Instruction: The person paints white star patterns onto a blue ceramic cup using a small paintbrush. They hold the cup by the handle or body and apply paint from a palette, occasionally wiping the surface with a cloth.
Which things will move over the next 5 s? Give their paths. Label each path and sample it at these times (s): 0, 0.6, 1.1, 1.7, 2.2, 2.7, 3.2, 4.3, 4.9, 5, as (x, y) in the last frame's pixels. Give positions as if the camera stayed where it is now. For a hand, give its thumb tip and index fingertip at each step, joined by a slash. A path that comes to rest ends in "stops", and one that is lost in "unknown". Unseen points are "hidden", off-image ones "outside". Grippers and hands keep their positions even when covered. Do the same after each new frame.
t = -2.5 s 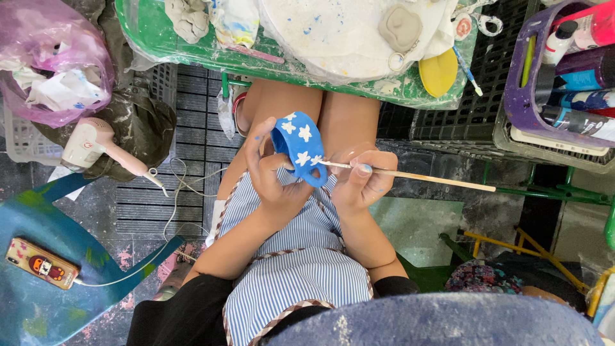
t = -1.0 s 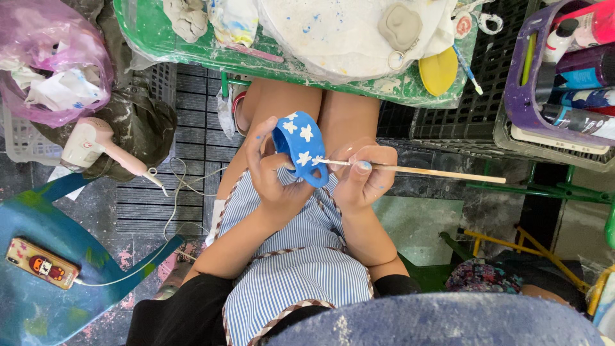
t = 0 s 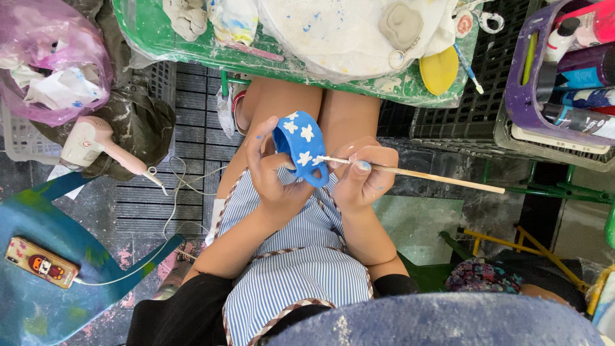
blue ceramic cup with white stars: (302, 146) (301, 143) (312, 160) (363, 121) (419, 83) (379, 55) (353, 32) (347, 35) (343, 38) (342, 38)
thin wooden paintbrush: (412, 173) (437, 161) (354, 173) (401, 161) (442, 133) (403, 114) (371, 109) (372, 107) (361, 110) (361, 110)
left hand: (327, 161)/(292, 156) (317, 171)/(292, 145) (293, 184)/(296, 154) (303, 152)/(304, 99) (295, 158)/(303, 151) (329, 100)/(317, 42) (353, 94)/(323, 2) (348, 104)/outside (334, 96)/(310, 1) (333, 96)/(311, 5)
right hand: (361, 164)/(360, 155) (418, 149)/(402, 135) (315, 162)/(348, 149) (367, 131)/(406, 140) (406, 97)/(448, 111) (377, 81)/(410, 95) (355, 76)/(371, 94) (339, 79)/(372, 85) (335, 77)/(361, 91) (337, 80)/(359, 94)

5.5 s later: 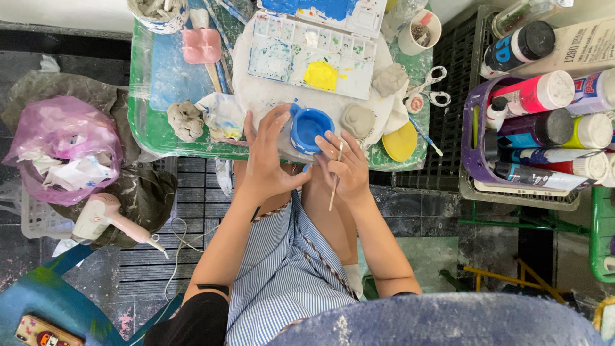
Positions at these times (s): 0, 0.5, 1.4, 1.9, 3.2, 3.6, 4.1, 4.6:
thin wooden paintbrush: (336, 175) (351, 189) (289, 198) (291, 180) (307, 201) (312, 223) (320, 219) (390, 195)
paint-stained white cloth: (222, 115) (222, 115) (222, 115) (224, 111) (267, 205) (281, 213) (280, 206) (217, 145)
left hand: (311, 165)/(285, 114) (288, 177)/(252, 131) (213, 123)/(200, 99) (224, 105)/(213, 100) (276, 214)/(275, 198) (278, 219)/(283, 200) (274, 206)/(276, 196) (215, 154)/(203, 145)
right hand: (318, 152)/(334, 164) (325, 169)/(359, 169) (260, 184)/(281, 186) (265, 166)/(281, 164) (278, 201)/(292, 189) (294, 212)/(299, 207) (300, 208)/(304, 204) (396, 186)/(389, 181)

